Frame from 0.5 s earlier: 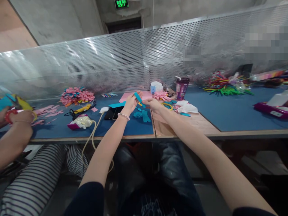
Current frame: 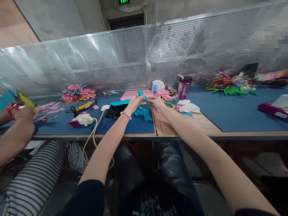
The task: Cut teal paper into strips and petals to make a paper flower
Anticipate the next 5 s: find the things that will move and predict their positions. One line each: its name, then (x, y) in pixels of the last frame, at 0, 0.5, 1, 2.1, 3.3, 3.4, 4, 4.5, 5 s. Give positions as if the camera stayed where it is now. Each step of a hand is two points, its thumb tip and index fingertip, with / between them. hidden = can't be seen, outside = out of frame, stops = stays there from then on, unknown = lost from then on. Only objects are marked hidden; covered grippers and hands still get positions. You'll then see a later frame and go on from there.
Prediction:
teal paper strip: (142, 95) (141, 96) (141, 95) (143, 102) (145, 98) (145, 98) (146, 98) (143, 96) (142, 96)
left hand: (144, 95)/(145, 96) (145, 97)/(146, 96) (145, 98)/(145, 96) (140, 93)/(140, 90) (146, 99)/(146, 98) (146, 99)/(146, 98) (146, 99)/(146, 98) (144, 96)/(144, 96) (143, 95)/(143, 95)
right hand: (145, 100)/(146, 99) (145, 101)/(147, 100) (145, 102)/(147, 99) (146, 96)/(147, 97) (147, 95)/(148, 96) (147, 95)/(148, 96) (146, 95)/(148, 96) (141, 101)/(142, 103) (141, 104)/(141, 104)

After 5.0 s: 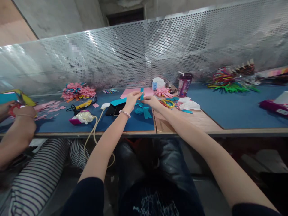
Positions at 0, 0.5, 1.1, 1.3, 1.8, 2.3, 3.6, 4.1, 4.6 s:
teal paper strip: (142, 94) (140, 95) (139, 94) (139, 94) (140, 92) (142, 92) (143, 92) (145, 94) (148, 98)
left hand: (143, 93)/(143, 93) (141, 93)/(141, 93) (137, 91)/(138, 91) (136, 91)/(136, 91) (136, 90)/(135, 91) (137, 90)/(136, 91) (138, 91)/(137, 92) (139, 93)/(138, 93) (144, 95)/(146, 96)
right hand: (141, 102)/(141, 102) (140, 104)/(141, 104) (142, 102)/(143, 102) (143, 99)/(144, 100) (146, 96)/(147, 97) (147, 94)/(148, 96) (150, 95)/(150, 96) (153, 94)/(153, 96) unknown

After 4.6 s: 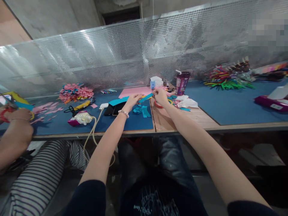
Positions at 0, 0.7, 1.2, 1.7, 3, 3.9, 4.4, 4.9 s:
red and yellow scissors: (162, 103) (162, 103) (160, 96) (157, 90) (144, 97) stops
teal paper strip: (147, 97) (146, 97) (142, 93) (138, 92) (128, 92) (127, 92) (127, 92) (132, 92)
left hand: (142, 94)/(144, 95) (145, 97)/(146, 99) (142, 95)/(143, 95) (138, 93)/(139, 94) (128, 93)/(127, 92) (128, 93)/(127, 93) (128, 93)/(128, 93) (132, 94)/(132, 94)

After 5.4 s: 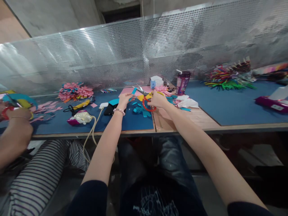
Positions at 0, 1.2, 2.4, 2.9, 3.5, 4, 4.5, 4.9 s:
red and yellow scissors: (146, 97) (146, 96) (145, 96) (153, 92) (157, 103) stops
teal paper strip: (134, 92) (133, 91) (133, 90) (135, 91) (140, 92) (146, 95) (149, 97) (145, 104)
left hand: (134, 95)/(134, 94) (134, 95)/(134, 95) (134, 95)/(134, 95) (135, 95)/(134, 95) (139, 98)/(139, 95) (145, 102)/(146, 100) (143, 95)/(146, 102) (143, 98)/(142, 105)
right hand: (149, 103)/(153, 96) (148, 102)/(151, 93) (149, 101)/(150, 94) (155, 97)/(157, 93) (150, 95)/(150, 96) (148, 93)/(149, 95) (150, 92)/(152, 92) (144, 104)/(145, 104)

